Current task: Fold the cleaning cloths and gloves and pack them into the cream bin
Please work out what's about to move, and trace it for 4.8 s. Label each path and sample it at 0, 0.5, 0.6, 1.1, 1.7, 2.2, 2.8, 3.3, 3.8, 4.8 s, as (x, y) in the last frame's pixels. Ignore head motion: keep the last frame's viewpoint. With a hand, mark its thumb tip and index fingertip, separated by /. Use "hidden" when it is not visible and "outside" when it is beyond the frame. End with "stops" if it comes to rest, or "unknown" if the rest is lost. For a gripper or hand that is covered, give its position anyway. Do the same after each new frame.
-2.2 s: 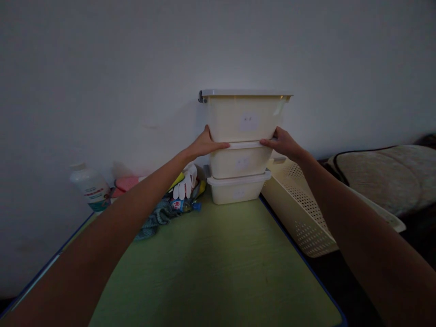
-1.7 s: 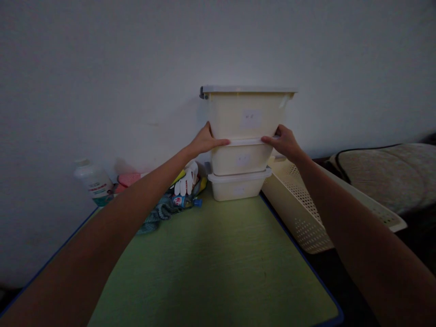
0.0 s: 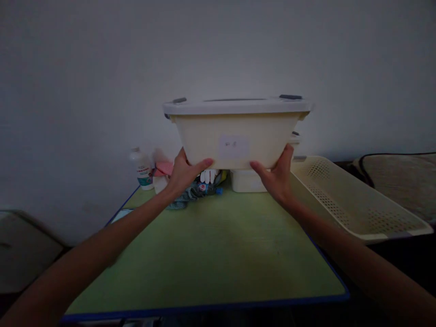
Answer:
cream plastic bin: (236, 141) (209, 203) (210, 207) (211, 203) (200, 203) (198, 204) (201, 203) (200, 203) (200, 203) (211, 234)
white lid with grey handle: (237, 104) (212, 167) (213, 171) (216, 175) (208, 170) (208, 172) (209, 172) (209, 172) (209, 172) (223, 200)
left hand: (212, 158)/(201, 146) (191, 213)/(190, 201) (191, 220)/(191, 207) (186, 229)/(184, 204) (172, 219)/(176, 202) (178, 218)/(175, 207) (180, 217)/(177, 206) (180, 217)/(176, 206) (177, 216)/(177, 206) (190, 247)/(193, 216)
right hand: (250, 158)/(275, 135) (236, 219)/(256, 189) (237, 222)/(255, 192) (238, 221)/(250, 198) (234, 225)/(240, 204) (243, 213)/(243, 198) (240, 211)/(242, 193) (241, 211)/(242, 192) (241, 213)/(243, 191) (260, 201)/(255, 201)

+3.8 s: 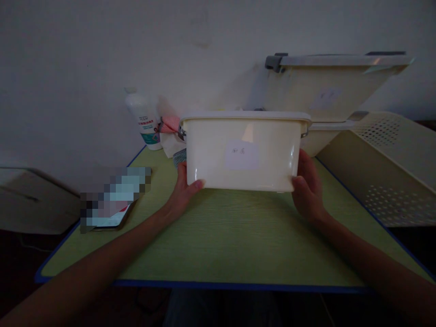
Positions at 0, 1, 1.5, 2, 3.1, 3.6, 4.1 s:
cream plastic bin: (243, 154) (256, 203) (254, 215) stops
white lid with grey handle: (246, 115) (259, 162) stops
left hand: (199, 178)/(195, 167) (218, 216)/(217, 180) (168, 155)/(186, 146) (178, 171)/(203, 154) (174, 174)/(198, 160) (174, 182)/(200, 159) (178, 173)/(183, 159)
right hand: (295, 177)/(295, 148) (315, 165)/(304, 165) (347, 142)/(327, 136) (322, 156)/(312, 153) unknown

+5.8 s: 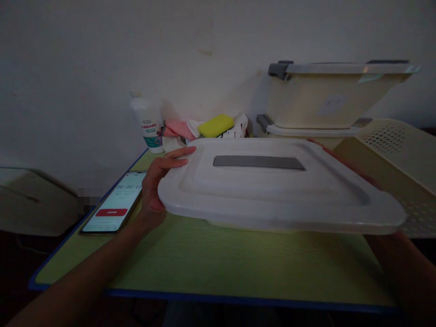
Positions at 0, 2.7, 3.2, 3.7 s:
cream plastic bin: (266, 227) hidden (351, 179) (327, 182)
white lid with grey handle: (262, 174) outside hidden hidden
left hand: (153, 208)/(188, 164) (182, 16)/(211, 36) unknown

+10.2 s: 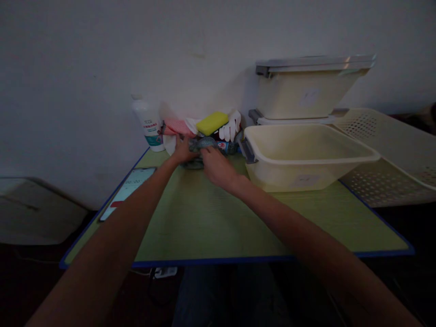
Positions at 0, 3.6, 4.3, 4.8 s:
grey cleaning cloth: (196, 154) (195, 173) stops
pink cleaning cloth: (176, 127) (180, 120) (183, 120) (184, 117)
left hand: (200, 154)/(188, 133) (196, 145)/(186, 131) (193, 144)/(180, 134) (197, 144)/(184, 130)
right hand: (208, 161)/(201, 158) (205, 152)/(200, 139) (205, 153)/(199, 143) (205, 153)/(200, 143)

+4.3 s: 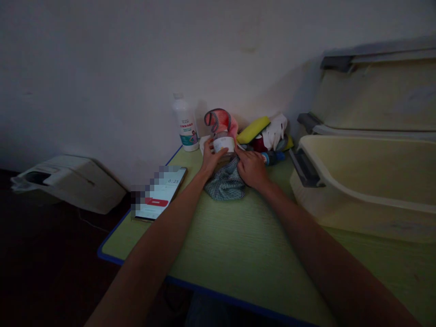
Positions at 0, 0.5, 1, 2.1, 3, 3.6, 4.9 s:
grey cleaning cloth: (225, 182) (226, 181) (226, 182) (225, 182) (226, 183) (227, 182) (233, 171)
clear pump bottle with white label: (223, 144) (224, 143) (223, 141) (220, 140) (220, 141) (219, 143) (211, 142)
left hand: (226, 149)/(214, 137) (231, 150)/(219, 133) (232, 154)/(216, 130) (225, 147)/(213, 131) (222, 144)/(211, 138) (216, 138)/(211, 137) (238, 150)/(239, 149)
right hand: (240, 161)/(233, 148) (240, 161)/(234, 148) (240, 161)/(232, 151) (239, 161)/(232, 153) (239, 161)/(231, 153) (240, 161)/(232, 156) (259, 149)/(253, 148)

